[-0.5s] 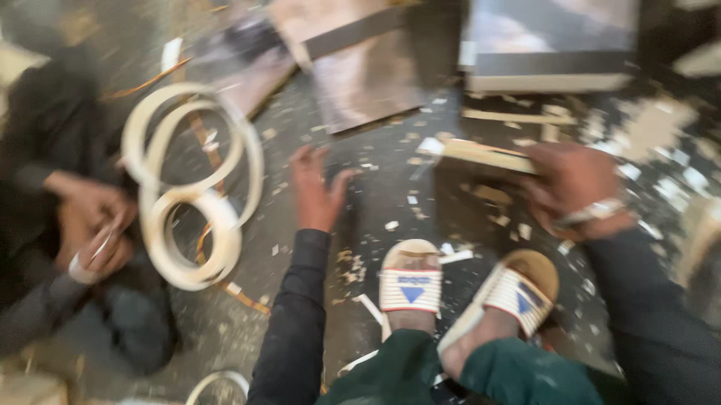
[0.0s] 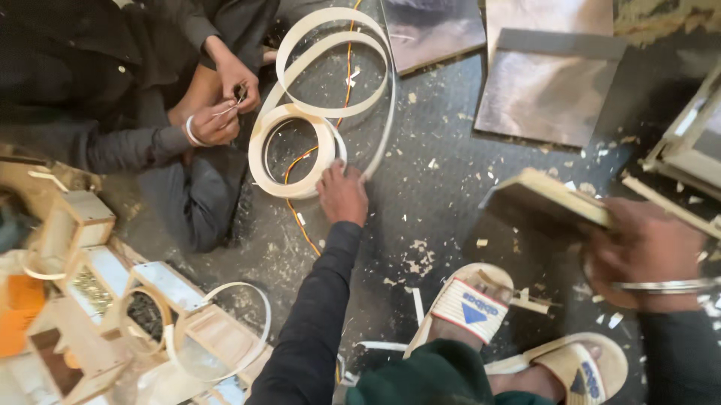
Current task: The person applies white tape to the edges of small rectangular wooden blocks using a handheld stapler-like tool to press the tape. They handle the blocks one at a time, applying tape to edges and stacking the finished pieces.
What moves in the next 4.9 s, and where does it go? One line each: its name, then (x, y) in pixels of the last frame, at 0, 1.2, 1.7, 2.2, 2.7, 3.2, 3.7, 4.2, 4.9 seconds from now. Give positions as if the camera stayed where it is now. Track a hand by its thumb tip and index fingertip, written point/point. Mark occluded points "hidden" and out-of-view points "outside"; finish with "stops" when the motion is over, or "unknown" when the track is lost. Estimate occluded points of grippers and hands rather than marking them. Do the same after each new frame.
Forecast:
small laminated wooden block: (549, 210) (658, 260) (656, 243) (677, 252) (663, 241) (693, 272) (693, 275) (664, 263) (668, 255)
roll of white edge tape with loose end: (310, 129) (436, 108) (468, 117) (514, 105) (525, 111) (514, 133) (541, 151) (562, 192) (580, 203)
left hand: (364, 180)/(357, 171) (653, 246)/(672, 232) (619, 233)/(664, 203) (648, 252)/(668, 226) (628, 243)/(665, 204) (661, 249)/(709, 233) (674, 274)/(707, 235) (634, 251)/(682, 231) (634, 249)/(682, 229)
right hand: (592, 234)/(606, 213) (655, 263)/(669, 229) (653, 258)/(688, 224) (678, 255)/(696, 226) (698, 263)/outside outside outside outside outside

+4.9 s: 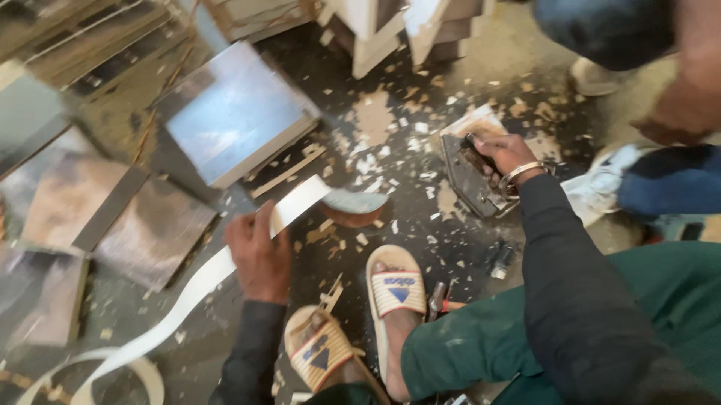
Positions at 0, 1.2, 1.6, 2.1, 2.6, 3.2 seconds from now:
small laminated wooden block: (293, 214) (299, 224) (302, 225) (292, 234) (268, 253) (247, 274)
roll of white edge tape with loose end: (130, 351) (59, 391) (61, 392) (55, 394) outside outside
metal clothes iron with black handle: (481, 171) (307, 183) (309, 183) (286, 198) (267, 215) (230, 245)
left hand: (285, 229)/(270, 205) (304, 220)/(272, 206) (298, 228)/(275, 204) (298, 235)/(265, 218) (267, 265)/(228, 250) (247, 286)/(213, 265)
right hand: (474, 137)/(469, 141) (314, 121)/(319, 148) (308, 120)/(324, 138) (289, 146)/(307, 156) (267, 164)/(288, 173) (230, 190)/(254, 198)

